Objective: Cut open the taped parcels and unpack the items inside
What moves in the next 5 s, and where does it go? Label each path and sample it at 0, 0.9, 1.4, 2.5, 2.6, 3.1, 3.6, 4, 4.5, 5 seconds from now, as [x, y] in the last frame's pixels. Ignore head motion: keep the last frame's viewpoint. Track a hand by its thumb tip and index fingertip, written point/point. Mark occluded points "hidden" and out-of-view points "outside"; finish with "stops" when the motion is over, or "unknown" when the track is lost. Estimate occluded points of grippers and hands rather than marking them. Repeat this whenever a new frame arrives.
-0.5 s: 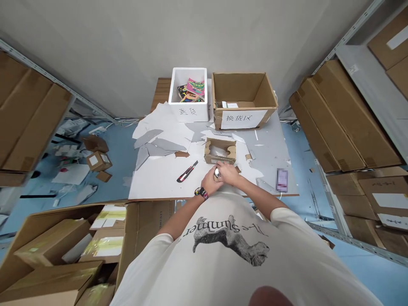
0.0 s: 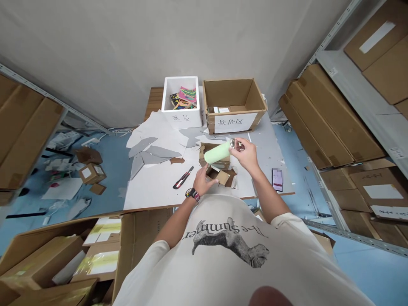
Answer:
light green bottle: [219, 152] [226, 151] [226, 150] [232, 150] [231, 152] [228, 158] [218, 167] [222, 170] [218, 170] [222, 163]
small bottle box with green trim: [215, 174] [224, 176] [224, 176] [224, 176] [224, 176] [215, 173] [213, 177] [214, 174] [214, 177] [216, 177]
left hand: [219, 179]/[210, 165] [211, 155]/[222, 157] [218, 160]/[219, 151] [221, 158]/[221, 151] [222, 162]/[223, 155] [209, 162]/[209, 161] [209, 175]/[212, 170] [209, 173]/[214, 169] [211, 174]/[213, 164] [210, 174]/[213, 170]
right hand: [230, 149]/[232, 147] [238, 137]/[236, 123] [234, 137]/[229, 127] [255, 149]/[242, 132] [265, 142]/[243, 133] [239, 155]/[238, 142] [225, 168]/[220, 156] [229, 171]/[225, 159] [226, 173]/[222, 159] [229, 167]/[226, 153]

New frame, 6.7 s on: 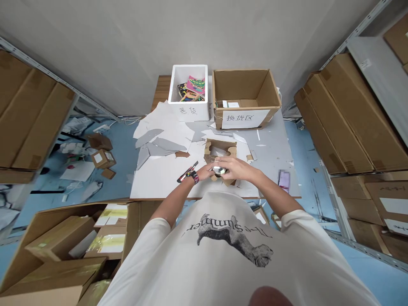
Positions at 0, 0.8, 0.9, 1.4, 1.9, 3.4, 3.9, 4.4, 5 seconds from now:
light green bottle: [219, 171] [219, 172] [220, 172] [217, 175] [240, 136] [246, 99] hidden hidden hidden
small bottle box with green trim: [219, 174] [221, 175] [221, 174] [218, 176] [244, 135] [252, 102] [252, 102] [252, 102] hidden
small open cardboard shipping box: [220, 150] [220, 150] [220, 150] [220, 150] [220, 150] [220, 150] [220, 150] [219, 153] [232, 163]
left hand: [217, 170]/[220, 166] [212, 178]/[219, 164] [209, 180]/[216, 166] [219, 182]/[219, 171] [234, 149]/[236, 132] [218, 122]/[221, 120] [197, 150]/[197, 151] [201, 148]/[203, 149] [216, 155]/[219, 155]
right hand: [224, 172]/[211, 169] [235, 168]/[230, 166] [240, 175]/[237, 169] [220, 181]/[219, 171] [240, 147]/[243, 129] [249, 128]/[248, 126] unknown

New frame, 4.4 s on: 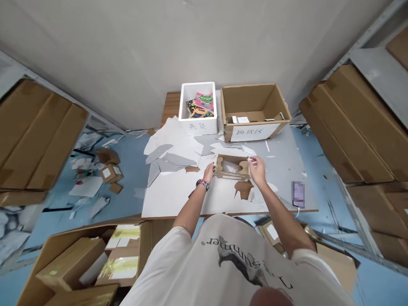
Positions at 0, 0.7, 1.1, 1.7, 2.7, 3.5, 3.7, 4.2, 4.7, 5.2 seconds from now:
small open cardboard shipping box: [232, 167] [246, 176] [316, 228] hidden hidden hidden hidden hidden hidden hidden
long taped parcel with blue-marked label: hidden hidden hidden hidden outside outside outside outside outside [186, 158]
left hand: [214, 162]/[215, 163] [228, 169]/[232, 169] [301, 211]/[299, 208] [392, 302]/[378, 284] [199, 206]/[196, 200] outside/[118, 302] outside outside outside [167, 187]/[162, 179]
right hand: [244, 164]/[246, 158] [257, 184]/[261, 180] unknown

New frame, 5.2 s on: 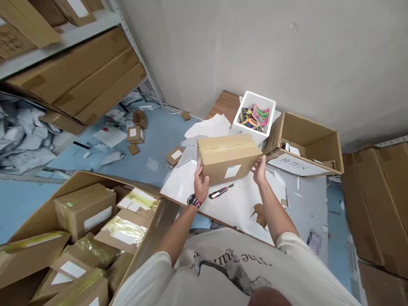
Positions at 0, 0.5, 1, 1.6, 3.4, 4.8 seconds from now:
long taped parcel with blue-marked label: [229, 158] [239, 159] [236, 166] stops
short taped parcel with white label: [86, 209] [86, 209] [86, 209] [86, 213] [75, 209] [209, 142]
left hand: [207, 177]/[202, 168] [211, 194]/[212, 185] [97, 262]/[99, 251] [82, 223]/[72, 213] [43, 227]/[14, 225] [188, 147]/[187, 144]
right hand: [263, 157]/[254, 157] [258, 161]/[264, 156] [127, 207]/[129, 204] [104, 228]/[107, 227] [93, 211]/[105, 195] [189, 170]/[188, 157]

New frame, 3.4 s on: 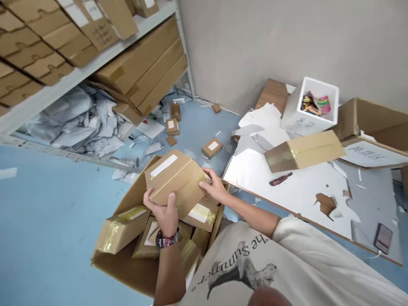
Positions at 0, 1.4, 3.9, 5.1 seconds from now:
long taped parcel with blue-marked label: [305, 151] [305, 151] [317, 148] [354, 180]
short taped parcel with white label: [177, 183] [266, 129] [273, 128] [273, 128]
left hand: [173, 193]/[152, 189] [248, 133]/[245, 130] [289, 158]/[280, 152] [332, 172]/[329, 159]
right hand: [199, 184]/[200, 171] [261, 153]/[260, 141] [361, 148]/[353, 142] [382, 197]/[372, 192]

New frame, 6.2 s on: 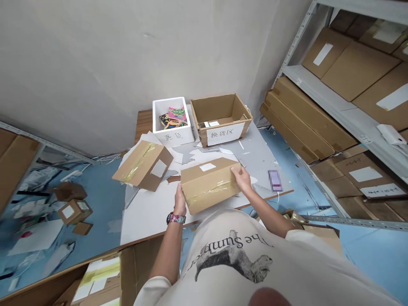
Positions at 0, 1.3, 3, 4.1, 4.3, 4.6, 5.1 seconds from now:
long taped parcel with blue-marked label: [211, 184] [219, 181] [222, 186] [210, 175] stops
red and black utility knife: [179, 199] [179, 199] [179, 199] [178, 196] [157, 195] [212, 179] [195, 177]
right hand: [234, 168]/[235, 166] [242, 196]/[244, 182] [249, 187]/[246, 181] [234, 172]/[234, 171] [228, 172]/[230, 164] [208, 175]/[205, 172] [198, 180]/[195, 180]

